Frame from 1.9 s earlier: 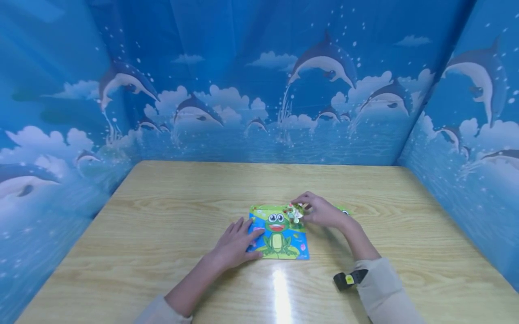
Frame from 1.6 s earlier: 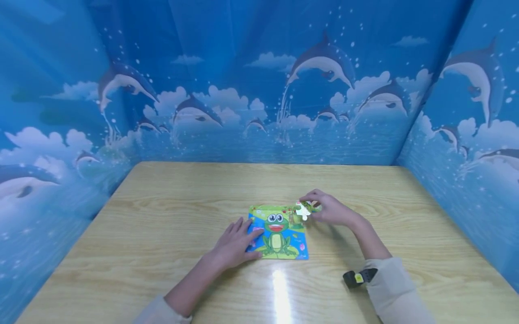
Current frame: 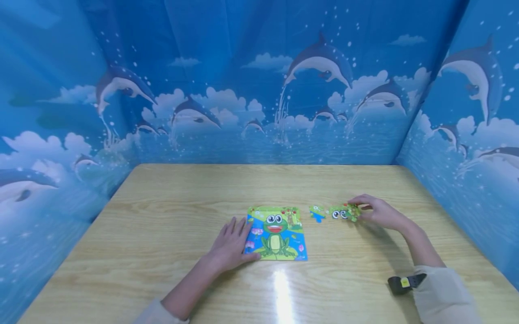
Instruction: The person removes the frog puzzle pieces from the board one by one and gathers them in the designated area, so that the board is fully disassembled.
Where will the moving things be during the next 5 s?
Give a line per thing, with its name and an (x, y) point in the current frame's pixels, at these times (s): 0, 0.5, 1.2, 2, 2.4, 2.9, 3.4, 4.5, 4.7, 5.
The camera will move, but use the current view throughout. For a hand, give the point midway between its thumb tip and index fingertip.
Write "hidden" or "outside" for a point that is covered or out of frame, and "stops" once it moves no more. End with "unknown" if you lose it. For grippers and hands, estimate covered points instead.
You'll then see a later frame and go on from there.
right hand: (353, 210) (360, 211) (360, 213) (360, 212) (361, 212) (354, 208) (320, 207) (262, 220) (260, 222) (260, 228)

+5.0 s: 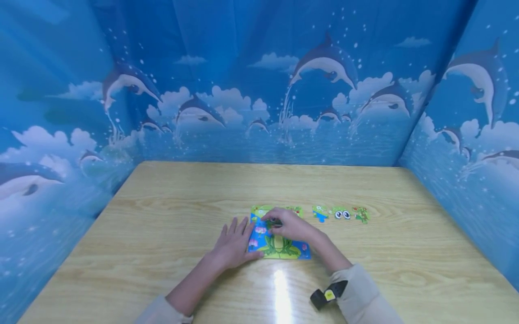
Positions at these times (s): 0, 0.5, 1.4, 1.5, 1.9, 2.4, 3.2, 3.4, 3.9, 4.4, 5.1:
blue puzzle piece with pink lotus: (260, 229) (260, 229) (261, 229) (261, 229) (261, 229) (261, 229) (261, 229) (261, 229) (262, 228) (265, 225) (283, 216)
right hand: (264, 227) (262, 229) (265, 228) (265, 227) (265, 227) (266, 226) (265, 227) (265, 227) (265, 227) (269, 223) (287, 214)

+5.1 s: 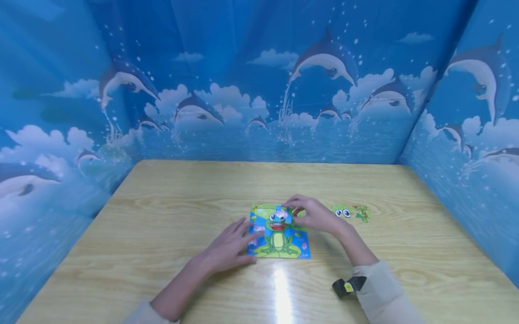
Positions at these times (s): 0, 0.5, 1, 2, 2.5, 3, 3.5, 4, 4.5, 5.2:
blue puzzle piece with pink lotus: (283, 215) (311, 215) (324, 224) (325, 230) (324, 230) (324, 231) (324, 230) (324, 230) (324, 231) hidden
right hand: (287, 213) (313, 214) (328, 223) (328, 229) (328, 229) (328, 230) (328, 230) (328, 230) (328, 230) (296, 222)

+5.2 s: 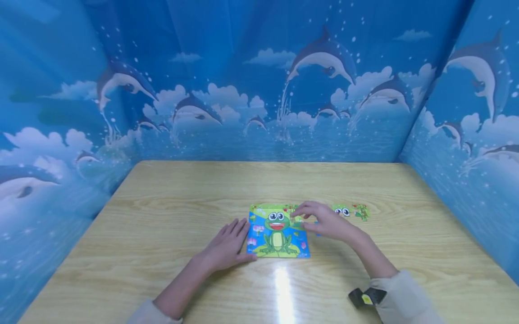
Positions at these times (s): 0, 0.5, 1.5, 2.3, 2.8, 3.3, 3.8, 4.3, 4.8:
right hand: (295, 221) (276, 228) stops

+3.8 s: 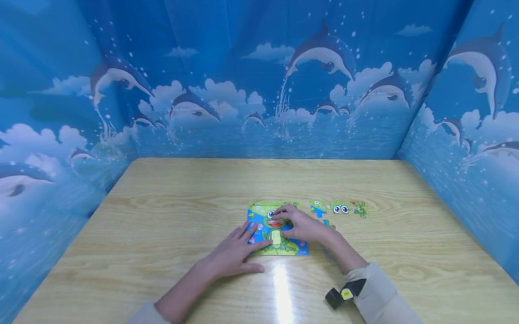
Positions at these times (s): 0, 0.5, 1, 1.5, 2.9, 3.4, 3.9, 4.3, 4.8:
puzzle piece with frog's mouth: (276, 227) (276, 226) (276, 225) (280, 220) (342, 223) (346, 228) stops
left hand: (268, 256) (268, 255) (268, 255) (268, 255) (252, 236) stops
right hand: (274, 227) (274, 226) (275, 224) (281, 218) (342, 221) (348, 225) stops

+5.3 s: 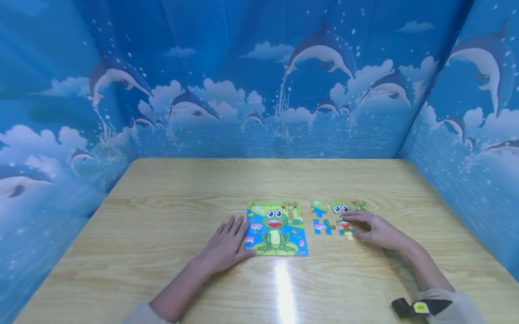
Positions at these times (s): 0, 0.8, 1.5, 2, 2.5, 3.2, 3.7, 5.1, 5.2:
right hand: (346, 225) (333, 216) (290, 223) stops

